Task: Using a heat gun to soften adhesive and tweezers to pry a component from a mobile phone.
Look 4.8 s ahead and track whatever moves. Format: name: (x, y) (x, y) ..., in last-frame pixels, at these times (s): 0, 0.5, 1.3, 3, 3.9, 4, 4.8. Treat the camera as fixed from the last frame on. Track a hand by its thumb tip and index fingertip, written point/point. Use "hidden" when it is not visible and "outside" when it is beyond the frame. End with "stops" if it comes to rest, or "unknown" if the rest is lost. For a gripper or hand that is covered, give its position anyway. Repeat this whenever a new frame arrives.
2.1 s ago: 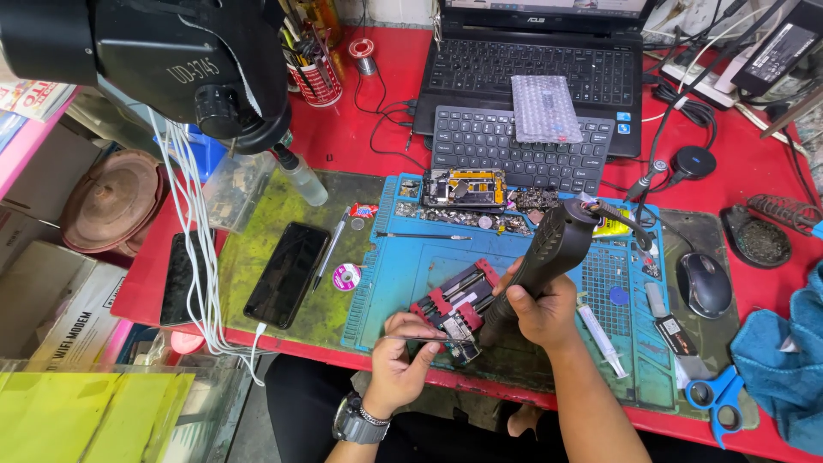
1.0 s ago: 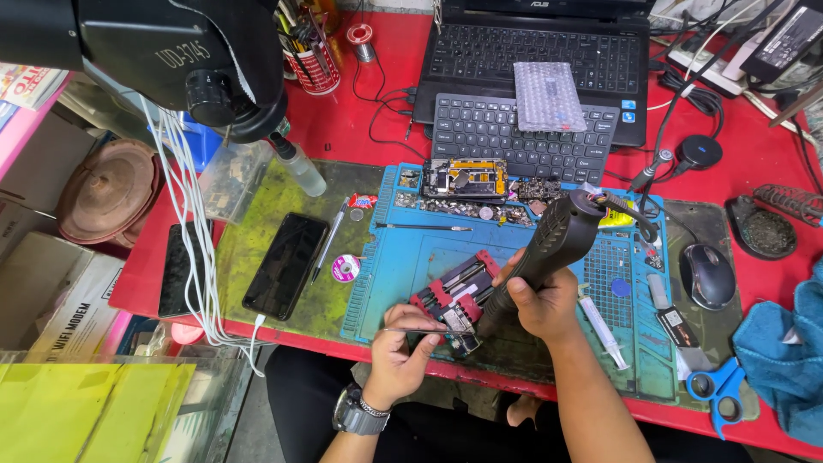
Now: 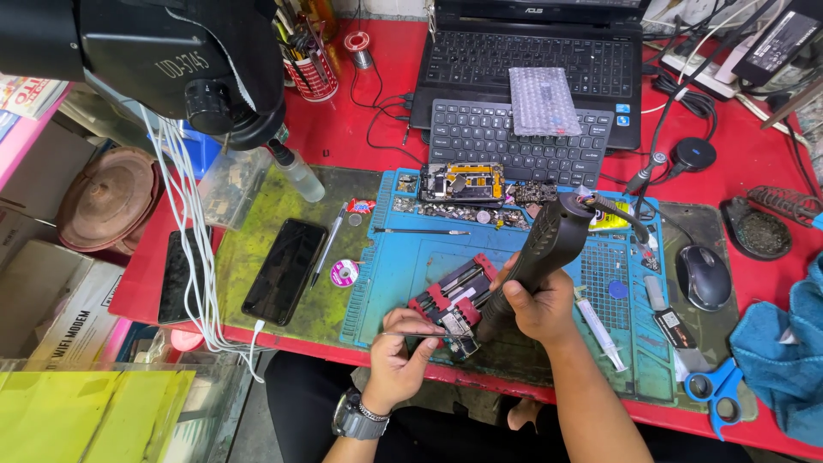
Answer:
black heat gun: (539, 257) (539, 258) (539, 259) (538, 261) (616, 338) (603, 315) (569, 258)
left hand: (436, 338)/(437, 332) (436, 338)/(437, 332) (435, 339)/(435, 332) (419, 331)/(418, 330) (423, 343)/(426, 341) (422, 344)/(424, 339) (425, 330)/(425, 321)
right hand: (509, 285)/(506, 268) (510, 284)/(506, 268) (508, 283)/(505, 268) (534, 254)/(521, 258) (564, 329)/(579, 302) (556, 317)/(565, 291) (537, 277)/(530, 266)

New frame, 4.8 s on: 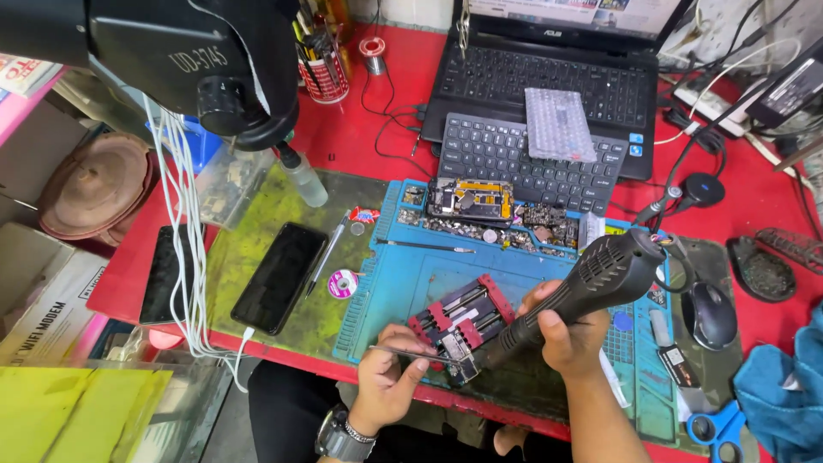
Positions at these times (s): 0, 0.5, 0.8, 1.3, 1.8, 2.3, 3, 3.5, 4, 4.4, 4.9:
left hand: (425, 359)/(426, 349) (429, 354)/(427, 349) (439, 355)/(434, 350) (443, 355)/(439, 351) (445, 358)/(441, 356) stops
right hand: (546, 312)/(538, 298) (542, 312)/(533, 297) (533, 312)/(529, 298) (525, 312)/(525, 299) (527, 310)/(522, 295) (531, 311)/(525, 295) stops

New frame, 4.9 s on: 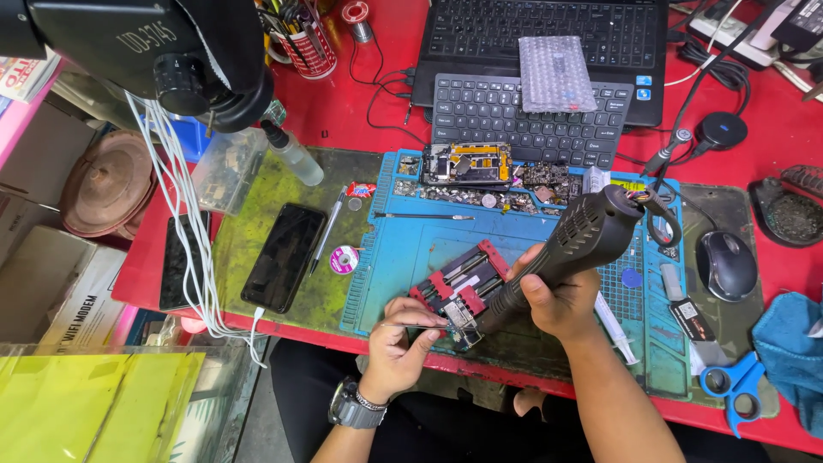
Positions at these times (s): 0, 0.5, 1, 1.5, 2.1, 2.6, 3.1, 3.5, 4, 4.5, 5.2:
right hand: (527, 278)/(522, 263) (523, 273)/(519, 259) (516, 273)/(515, 260) (514, 275)/(513, 262) (512, 276)/(511, 262) (510, 278)/(511, 262) (513, 283)/(512, 266) (516, 287)/(514, 270) (514, 289)/(513, 272) (516, 288)/(515, 268) (509, 283)/(509, 266)

